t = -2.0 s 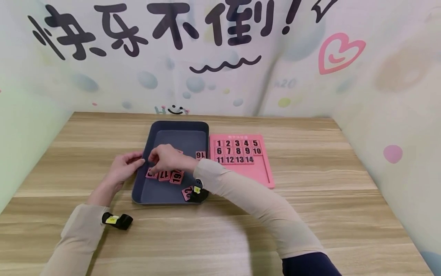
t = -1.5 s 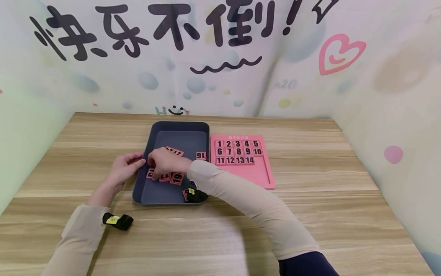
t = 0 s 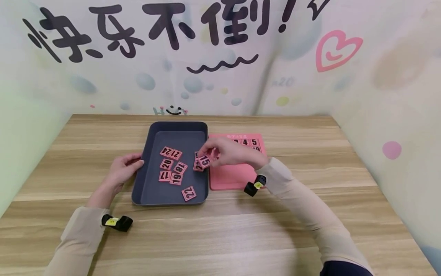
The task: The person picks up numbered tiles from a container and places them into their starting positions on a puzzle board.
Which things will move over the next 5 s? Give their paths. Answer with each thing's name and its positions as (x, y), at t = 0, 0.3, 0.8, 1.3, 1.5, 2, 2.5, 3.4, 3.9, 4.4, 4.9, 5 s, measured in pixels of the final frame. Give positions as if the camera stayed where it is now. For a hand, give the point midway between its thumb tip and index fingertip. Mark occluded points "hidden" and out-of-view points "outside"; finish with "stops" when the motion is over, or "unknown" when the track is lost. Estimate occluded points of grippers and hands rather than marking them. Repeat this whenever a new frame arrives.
pink number 15 tile: (205, 162) (222, 165) (244, 171) (251, 173) (253, 173) (256, 172) (260, 164) (257, 158) stops
right hand: (203, 162) (222, 166) (244, 173) (250, 175) (250, 173) (252, 173) (257, 165) (258, 160) (230, 150) (200, 148) (188, 151) (188, 151)

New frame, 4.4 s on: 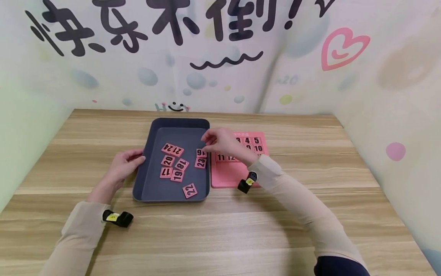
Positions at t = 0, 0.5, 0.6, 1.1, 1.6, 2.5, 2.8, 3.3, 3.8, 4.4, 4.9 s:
pink number 16 tile: (201, 153) hidden hidden hidden (200, 152) (205, 143) (218, 152) (226, 167) (227, 168) (231, 171) (233, 171)
right hand: (202, 146) (190, 148) (190, 148) (194, 148) (191, 151) (200, 146) (213, 154) (221, 169) (222, 170) (229, 175) (233, 176)

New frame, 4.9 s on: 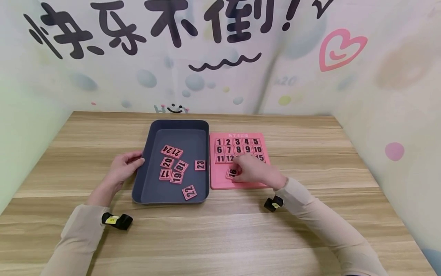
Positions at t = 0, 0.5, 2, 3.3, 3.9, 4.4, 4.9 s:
pink number 16 tile: (232, 172) (227, 173) (220, 167) stops
pink number 17 tile: (165, 174) (165, 174) (165, 174) (165, 174) (165, 174) (168, 171) (186, 165)
right hand: (233, 177) (230, 177) (205, 158) (165, 173) (163, 174) (167, 172) (186, 166)

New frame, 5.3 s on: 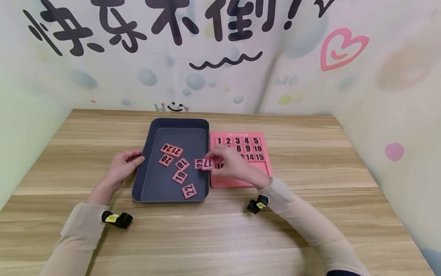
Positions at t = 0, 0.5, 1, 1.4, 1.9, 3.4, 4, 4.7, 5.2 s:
pink number 17 tile: (208, 163) (229, 168) (236, 171) (238, 172) (235, 170) (231, 167) stops
right hand: (208, 165) (229, 170) (233, 173) (235, 174) (237, 175) (206, 157) (181, 160) (182, 162) (186, 160)

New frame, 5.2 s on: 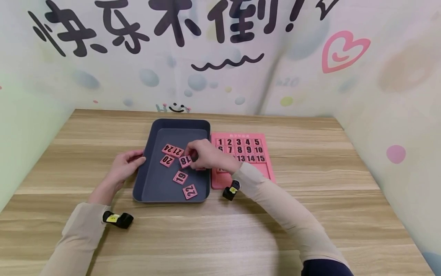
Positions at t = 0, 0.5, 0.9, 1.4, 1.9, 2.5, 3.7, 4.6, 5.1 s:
pink number 18 tile: (185, 161) (219, 158) (240, 167) (246, 171) (245, 172) (245, 172) (243, 166) stops
right hand: (187, 161) (222, 161) (243, 170) (248, 176) (245, 174) (247, 177) (235, 159) (179, 174) (179, 176)

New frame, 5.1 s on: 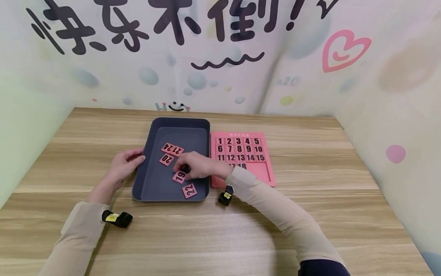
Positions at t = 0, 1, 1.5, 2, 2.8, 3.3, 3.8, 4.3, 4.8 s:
pink number 19 tile: (180, 177) (205, 163) (236, 164) (251, 167) stops
right hand: (179, 175) (206, 164) (237, 165) (251, 169) (253, 168) (252, 158) (216, 145) (179, 148) (164, 154)

